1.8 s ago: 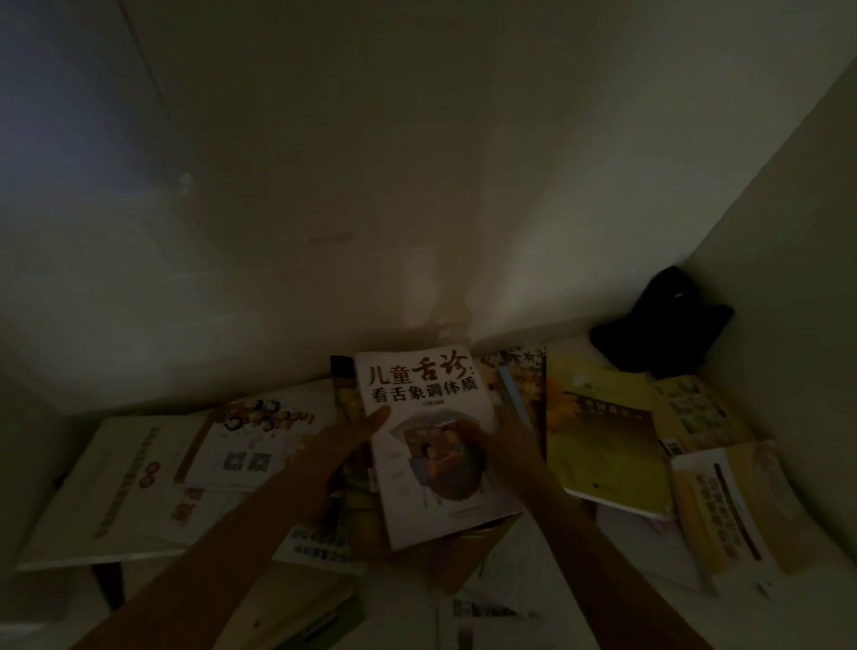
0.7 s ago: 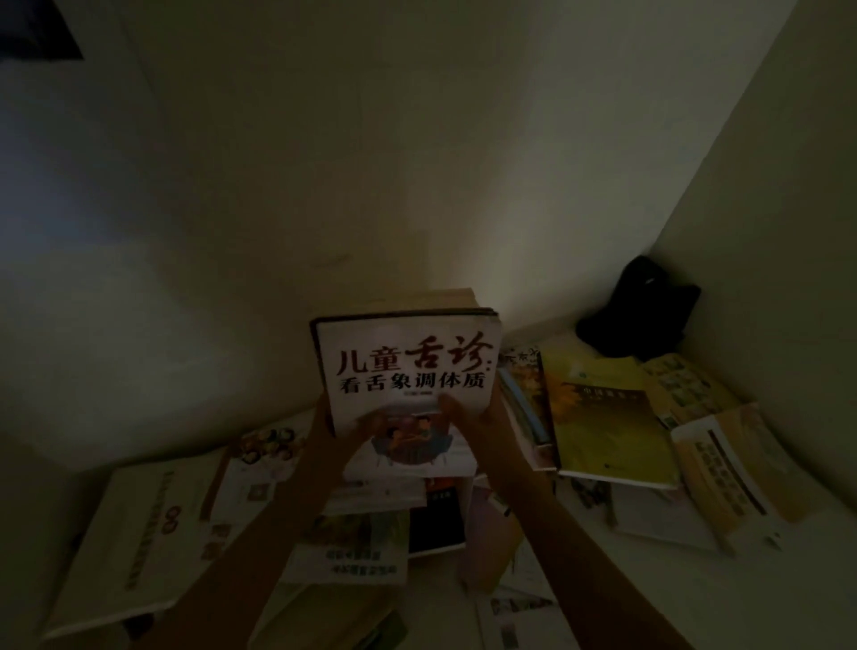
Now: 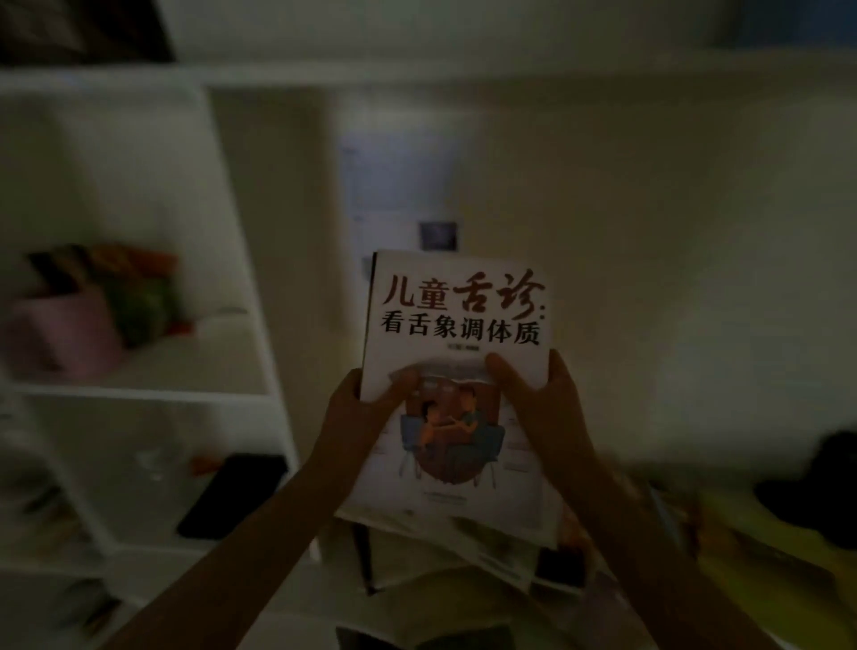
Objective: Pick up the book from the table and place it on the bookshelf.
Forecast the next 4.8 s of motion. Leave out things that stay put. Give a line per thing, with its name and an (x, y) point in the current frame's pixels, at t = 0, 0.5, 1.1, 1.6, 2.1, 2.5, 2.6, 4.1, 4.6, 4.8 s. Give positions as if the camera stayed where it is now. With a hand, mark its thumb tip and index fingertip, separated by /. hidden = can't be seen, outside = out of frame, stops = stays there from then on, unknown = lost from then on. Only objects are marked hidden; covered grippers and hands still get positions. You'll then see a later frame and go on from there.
stack of books with white illustrated tongue-diagnosis cover: (455, 389) outside outside outside outside hidden hidden hidden hidden hidden
stack of white magazines with cartoon cover: (469, 543) (469, 543) (469, 543) (469, 543) (469, 543) (469, 543) (469, 543) (475, 525) (456, 565) (471, 556)
left hand: (413, 375)/(400, 361) outside outside (33, 21)/outside (158, 148)/(162, 104) (399, 422)/(406, 412) (433, 485)/(440, 470) (447, 520)/(435, 541) (425, 528)/(414, 540) (431, 516)/(420, 522)
right hand: (492, 358)/(513, 339) outside (91, 19)/outside (68, 39)/outside (194, 83)/(186, 24) (481, 410)/(489, 389) (532, 494)/(539, 471) (509, 466)/(524, 459) (470, 512)/(502, 504) (489, 517)/(495, 511)

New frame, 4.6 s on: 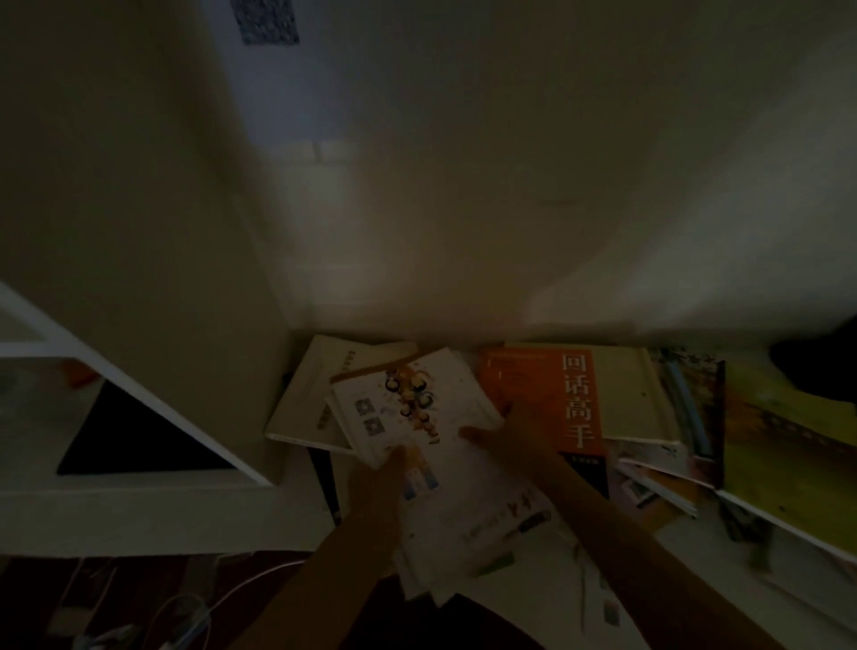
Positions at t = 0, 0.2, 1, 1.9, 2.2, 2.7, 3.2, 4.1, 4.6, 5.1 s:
stack of white magazines with cartoon cover: (439, 462) (457, 455) (553, 437) (674, 462) (701, 480) (744, 514) (721, 498) (773, 425) outside outside
pale yellow Modern Chinese textbook: (627, 391) (627, 391) (627, 391) (563, 369) (555, 357) (599, 441) (561, 472) (648, 496) (728, 550) (772, 604)
left hand: (402, 446)/(388, 450) (409, 432)/(394, 431) (514, 411)/(469, 374) (545, 391)/(529, 390) (515, 330)/(513, 312) (646, 300)/(637, 327) (554, 400)/(537, 406) (651, 419)/(631, 386) (749, 496)/(724, 452) (750, 593)/(705, 504)
right hand: (460, 423)/(496, 400) (487, 434)/(492, 417) (581, 423)/(607, 440) (701, 483)/(697, 476) (725, 495)/(713, 487) (719, 503)/(710, 496) (719, 510)/(727, 491) (758, 518)/(800, 497) (826, 589)/outside outside

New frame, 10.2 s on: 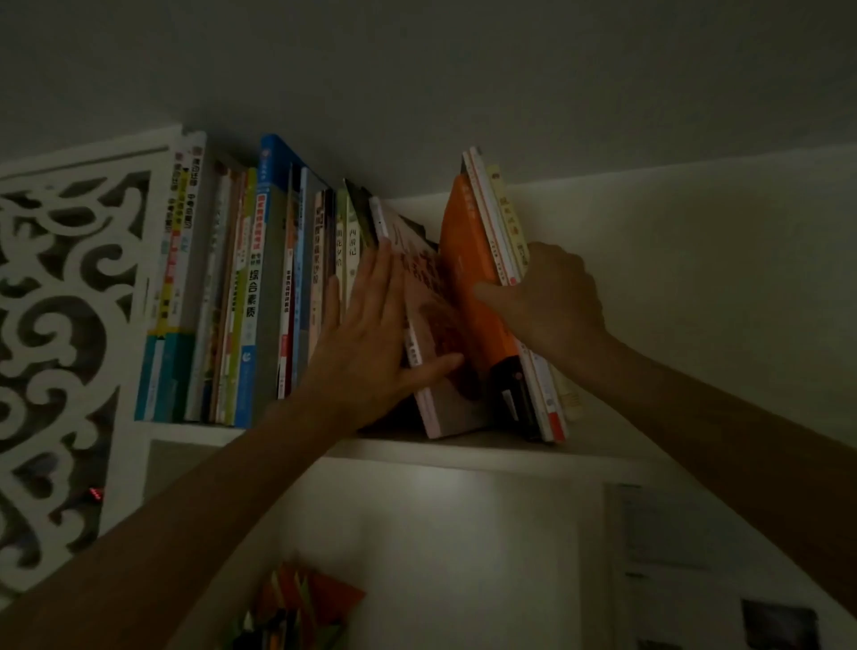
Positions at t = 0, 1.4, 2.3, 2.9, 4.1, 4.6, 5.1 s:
stack of books with white illustrated tongue-diagnosis cover: (431, 328) hidden hidden hidden hidden hidden (406, 319)
stack of white magazines with cartoon cover: (506, 302) hidden hidden hidden hidden hidden (419, 292)
pale yellow Modern Chinese textbook: (529, 281) hidden hidden hidden hidden hidden (418, 277)
left hand: (462, 354)/(406, 250) outside outside outside outside outside unknown
right hand: (466, 277)/(501, 256) outside outside outside outside outside unknown

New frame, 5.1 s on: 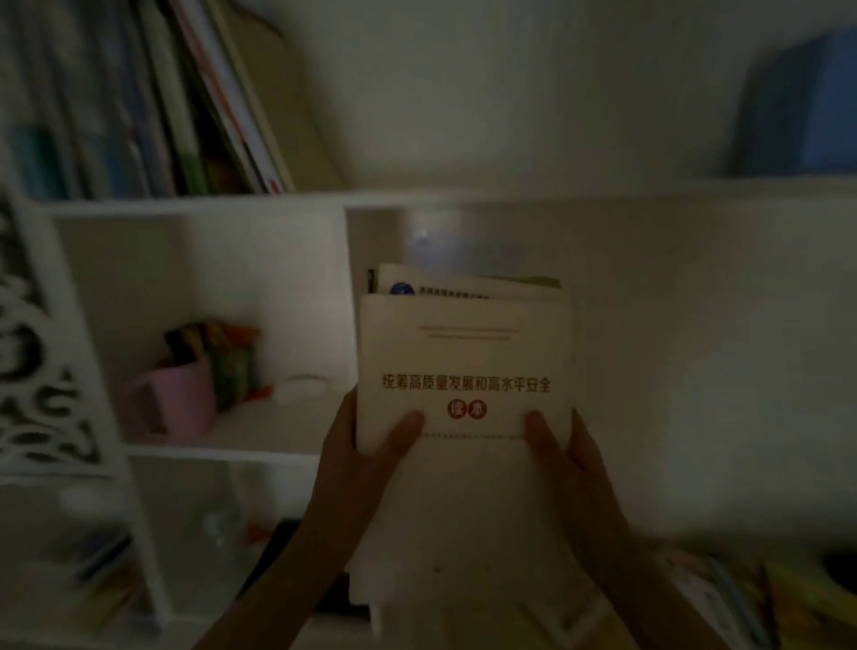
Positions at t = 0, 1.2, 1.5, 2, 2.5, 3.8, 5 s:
stack of books with white cover and red circles: (465, 449) (316, 135) (299, 107) (283, 114) (268, 112) hidden hidden
orange and white textbook: hidden hidden hidden hidden hidden (603, 610) (468, 624)
blue and white illustrated idiom book: hidden hidden hidden hidden hidden (501, 547) (528, 601)
left hand: (419, 417)/(403, 382) (292, 83)/(277, 104) (282, 58)/(244, 57) (287, 190)/(235, 91) (274, 190)/(252, 140) (493, 629)/(462, 641) (434, 589)/(417, 606)
right hand: (529, 418)/(518, 392) (306, 120)/(298, 103) (293, 104)/(294, 75) (292, 179)/(299, 86) (294, 179)/(308, 124) (554, 641)/(560, 610) (546, 602)/(555, 611)

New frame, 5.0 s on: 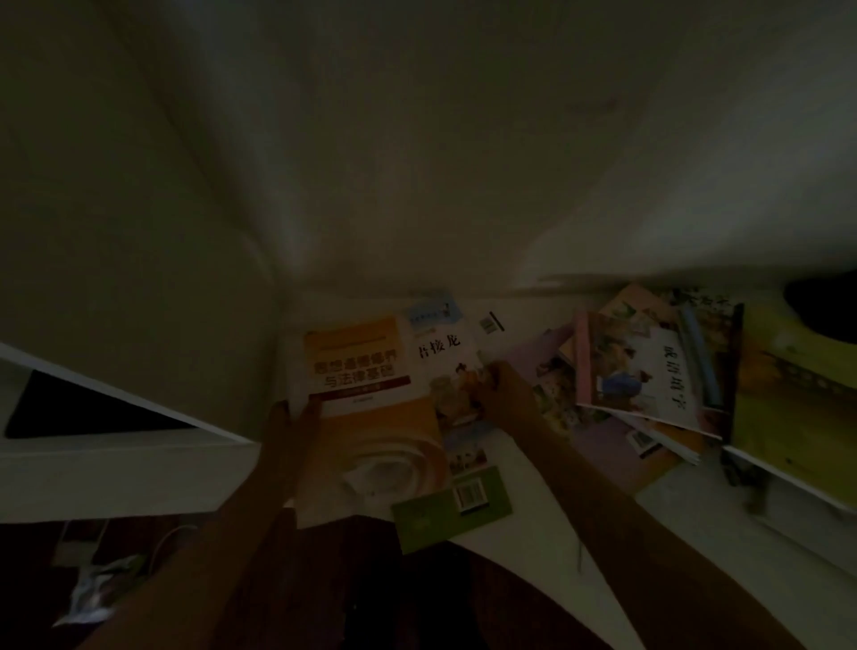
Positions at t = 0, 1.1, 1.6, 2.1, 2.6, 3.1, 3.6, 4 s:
orange and white textbook: (368, 422) (421, 467) (430, 459) (431, 459) (412, 468) hidden hidden hidden
blue and white illustrated idiom book: (449, 369) (350, 435) (356, 440) (352, 448) (333, 443) (290, 460) (308, 391) (333, 301)
thin white book with red circles: hidden (447, 405) (439, 395) (451, 410) (484, 402) (370, 443) (329, 453) (300, 492)
left hand: (318, 387)/(303, 395) (336, 416)/(316, 415) (338, 420)/(313, 417) (331, 423)/(307, 427) (320, 423)/(298, 417) (303, 405)/(294, 420) (313, 429)/(312, 420) (285, 494)/(264, 432)
right hand: (472, 378)/(481, 381) (462, 424)/(473, 416) (435, 375)/(462, 384) (437, 367)/(429, 334) (529, 397)/(531, 384) (414, 470)/(428, 449) (367, 421)/(392, 414) (365, 495)/(378, 448)

